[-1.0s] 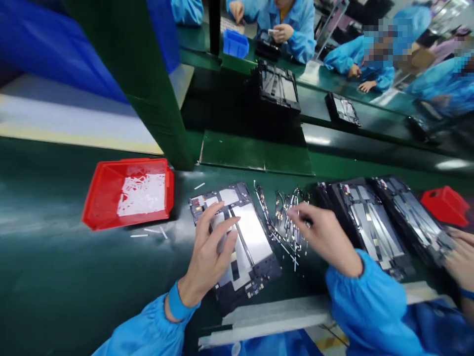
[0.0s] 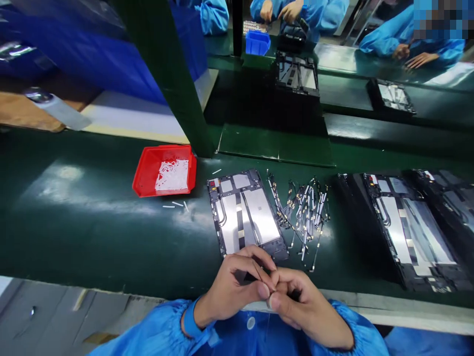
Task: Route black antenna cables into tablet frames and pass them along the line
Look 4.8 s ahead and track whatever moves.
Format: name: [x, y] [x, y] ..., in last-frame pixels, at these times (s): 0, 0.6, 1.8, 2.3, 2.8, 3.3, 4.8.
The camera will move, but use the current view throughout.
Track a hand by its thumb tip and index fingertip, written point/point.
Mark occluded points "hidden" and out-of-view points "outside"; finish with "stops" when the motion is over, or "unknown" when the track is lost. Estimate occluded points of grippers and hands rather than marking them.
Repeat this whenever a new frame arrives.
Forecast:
thin black antenna cable: [270, 290] [258, 263] [246, 224] [239, 226] [235, 223] [234, 222] [223, 267]
left hand: [273, 288]/[278, 291] [255, 269]/[256, 271] [220, 261]/[223, 257] [223, 253]/[226, 247] [222, 253]/[226, 248] [223, 254]/[226, 251] [220, 279]/[224, 278]
right hand: [266, 298]/[269, 304] [250, 291]/[259, 298] [237, 248]/[233, 252] [235, 251]/[233, 255] [236, 252]/[231, 254] [236, 253]/[231, 254] [228, 259]/[227, 253]

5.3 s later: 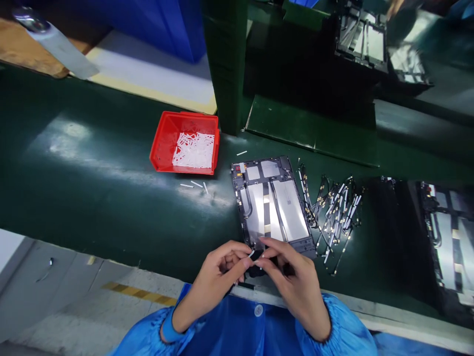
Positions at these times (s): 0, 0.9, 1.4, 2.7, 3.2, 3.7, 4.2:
thin black antenna cable: [253, 256] [250, 241] [258, 232] [256, 225] [256, 223] stops
left hand: [252, 258]/[252, 256] [247, 240]/[245, 235] [259, 224]/[257, 222] [261, 217]/[258, 216] [263, 209]/[261, 209] stops
right hand: [261, 261]/[257, 247] [215, 176]/[211, 167] [273, 248]/[265, 242] [263, 249]/[255, 246] stops

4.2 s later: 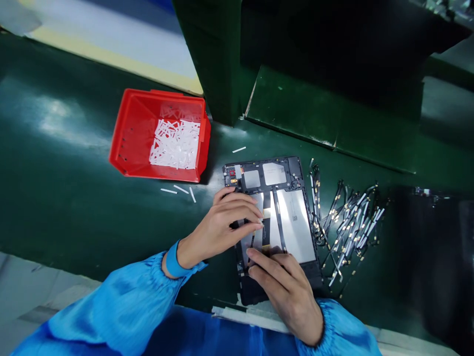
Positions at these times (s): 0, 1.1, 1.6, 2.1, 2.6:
thin black antenna cable: [253, 240] [254, 234] [256, 225] stops
left hand: [261, 225]/[259, 227] [259, 223]/[267, 190] [244, 284]/[258, 231] [248, 225]/[259, 202] [251, 230]/[249, 187]
right hand: [259, 277]/[248, 269] [259, 278]/[249, 267] [268, 280]/[256, 273] [240, 335]/[253, 245] [256, 347]/[264, 276]

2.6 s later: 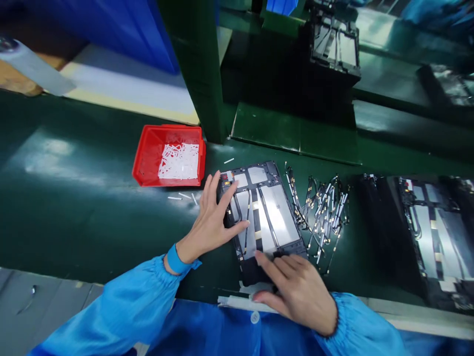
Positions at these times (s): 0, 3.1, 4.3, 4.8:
black tablet frame with silver panels: [261, 220] [346, 27] stops
black tablet frame with silver panels: [437, 237] [410, 236] hidden hidden
right hand: [256, 304]/[259, 254] [457, 285]/[444, 274] unknown

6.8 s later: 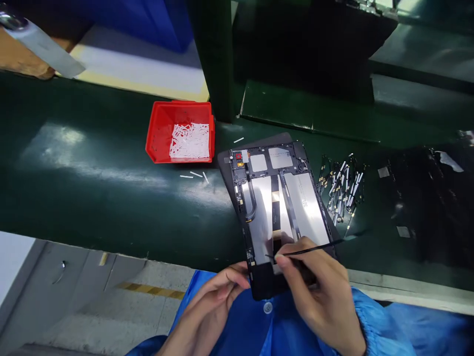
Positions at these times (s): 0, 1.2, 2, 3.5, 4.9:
thin black antenna cable: [315, 248] [252, 226] [250, 268] [253, 230] [260, 230]
left hand: [230, 284]/[247, 286] [243, 255]/[241, 252] [238, 277]/[241, 277] [248, 241]/[249, 241] [268, 207]/[272, 206]
right hand: [280, 259]/[276, 261] [263, 257]/[258, 266] [249, 266]/[255, 262] [271, 225]/[248, 202] [270, 259]/[260, 258]

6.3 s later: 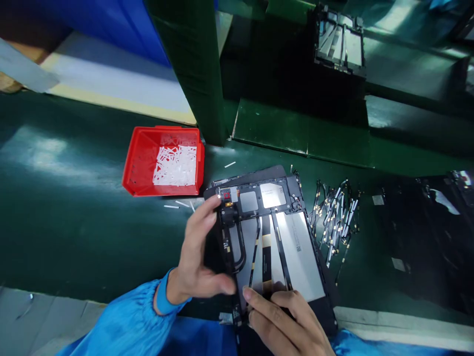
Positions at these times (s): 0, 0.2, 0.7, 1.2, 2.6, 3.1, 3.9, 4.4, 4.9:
black tablet frame with silver panels: [273, 257] [273, 257] [273, 257] [271, 259] [354, 30] [353, 34] stops
black tablet frame with silver panels: [268, 245] [268, 245] [268, 245] [268, 245] [268, 245] [265, 244] [278, 259] [282, 260] [282, 260]
thin black antenna cable: hidden hidden hidden hidden hidden hidden [366, 270] [354, 275] [323, 302]
left hand: [238, 296]/[225, 230] [239, 337]/[251, 262] [238, 294]/[261, 233] [202, 286]/[209, 243] [234, 237]/[226, 207] [230, 237]/[223, 209] [265, 280]/[266, 257] [326, 329]/[327, 330] [239, 312]/[247, 302]
right hand: [259, 315]/[248, 316] [264, 316]/[251, 317] outside/[248, 301] [320, 287]/[327, 251] [385, 34]/[374, 41] [337, 204]/[340, 212] [375, 252]/[358, 250] [363, 325]/[351, 330] [298, 311]/[295, 319]

